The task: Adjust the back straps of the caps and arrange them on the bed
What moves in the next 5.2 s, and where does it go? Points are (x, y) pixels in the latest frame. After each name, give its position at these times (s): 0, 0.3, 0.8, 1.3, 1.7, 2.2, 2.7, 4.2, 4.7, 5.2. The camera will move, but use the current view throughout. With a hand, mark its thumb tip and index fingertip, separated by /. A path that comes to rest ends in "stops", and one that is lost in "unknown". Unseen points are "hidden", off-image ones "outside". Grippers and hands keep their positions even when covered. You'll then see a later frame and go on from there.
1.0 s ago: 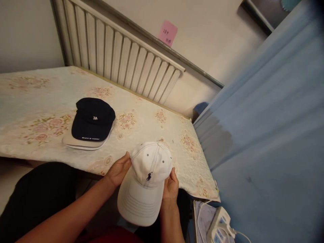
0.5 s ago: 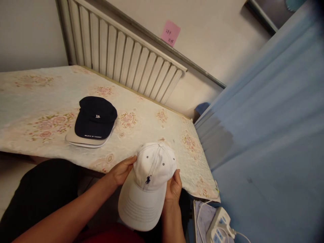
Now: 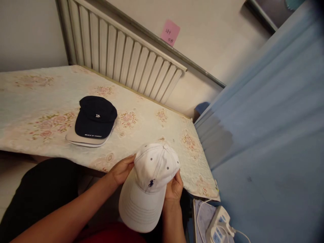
white baseball cap with dark logo: (148, 185) (146, 184) (145, 177) (147, 173) (152, 171) (163, 163) (162, 161) (155, 175) (159, 174) (162, 173)
left hand: (140, 156)/(147, 153) (140, 155)/(148, 156) (138, 153)/(146, 153) (137, 150)/(146, 151) (140, 150)/(146, 152) (137, 158)/(138, 160) (136, 159)/(138, 160) (139, 151)/(148, 150) (144, 152)/(151, 150) (149, 160)/(157, 155)
right hand: (176, 166)/(172, 161) (175, 168)/(169, 162) (162, 180)/(158, 175) (158, 187)/(156, 176) (164, 184)/(160, 172) (172, 173)/(168, 164) (172, 171)/(167, 162) (164, 185)/(162, 175) unknown

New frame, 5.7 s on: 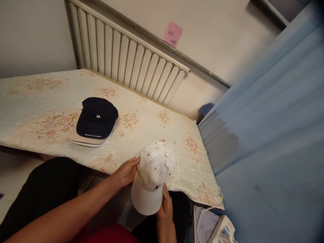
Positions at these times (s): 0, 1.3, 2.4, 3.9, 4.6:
white baseball cap with dark logo: (153, 177) (147, 185) (145, 188) stops
left hand: (144, 158)/(148, 154) (141, 165)/(150, 165) (141, 166)/(148, 163) (140, 165)/(149, 168) (139, 165)/(148, 169)
right hand: (163, 186)/(162, 178) (165, 180)/(162, 170) (166, 175)/(158, 171) (163, 175)/(156, 172) (162, 176)/(155, 173)

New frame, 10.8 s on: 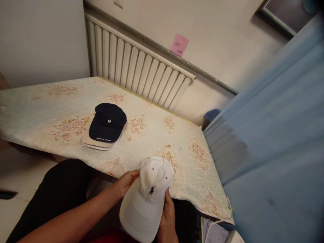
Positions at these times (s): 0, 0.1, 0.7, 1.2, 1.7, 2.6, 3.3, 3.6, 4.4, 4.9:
white baseball cap with dark logo: (147, 198) (147, 198) (146, 198) (143, 187) (141, 173) stops
left hand: (145, 172)/(155, 176) (145, 171)/(155, 176) (146, 172)/(154, 178) (144, 166)/(151, 169) (141, 155)/(148, 158) (141, 155)/(147, 157) (139, 156)/(145, 154) stops
right hand: (164, 185)/(157, 184) (164, 185)/(156, 184) (163, 185)/(155, 184) (161, 178)/(155, 175) (156, 168)/(152, 166) (154, 166)/(152, 163) stops

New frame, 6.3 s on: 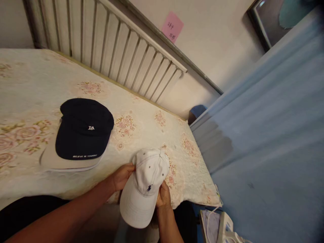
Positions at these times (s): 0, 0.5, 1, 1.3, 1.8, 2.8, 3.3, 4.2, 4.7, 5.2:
left hand: (141, 168)/(148, 167) (140, 167)/(148, 167) (140, 166)/(147, 168) (140, 166)/(146, 168) (139, 166)/(146, 169) (139, 164)/(147, 167) (139, 163)/(148, 166) (136, 158)/(143, 161) (135, 158)/(139, 156) (135, 158)/(139, 157)
right hand: (157, 176)/(153, 173) (157, 176)/(152, 172) (157, 176)/(153, 172) (157, 177)/(153, 172) (158, 176)/(153, 172) (157, 176)/(153, 172) (157, 176)/(153, 172) (160, 175)/(156, 172) (160, 174)/(158, 171) (161, 174)/(160, 172)

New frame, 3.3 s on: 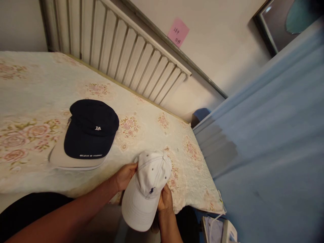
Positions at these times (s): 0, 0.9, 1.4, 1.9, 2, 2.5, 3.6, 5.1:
left hand: (143, 165)/(151, 168) (139, 159)/(147, 162) (139, 159)/(143, 157) (139, 159)/(143, 159) (138, 160)/(142, 159) (138, 160)/(143, 158) (138, 160)/(143, 159) (140, 161)/(147, 161)
right hand: (160, 179)/(156, 174) (162, 178)/(159, 175) (163, 177)/(161, 174) (164, 177)/(163, 174) (164, 177)/(163, 174) (165, 177)/(164, 174) (168, 175)/(165, 172) (180, 180)/(177, 176)

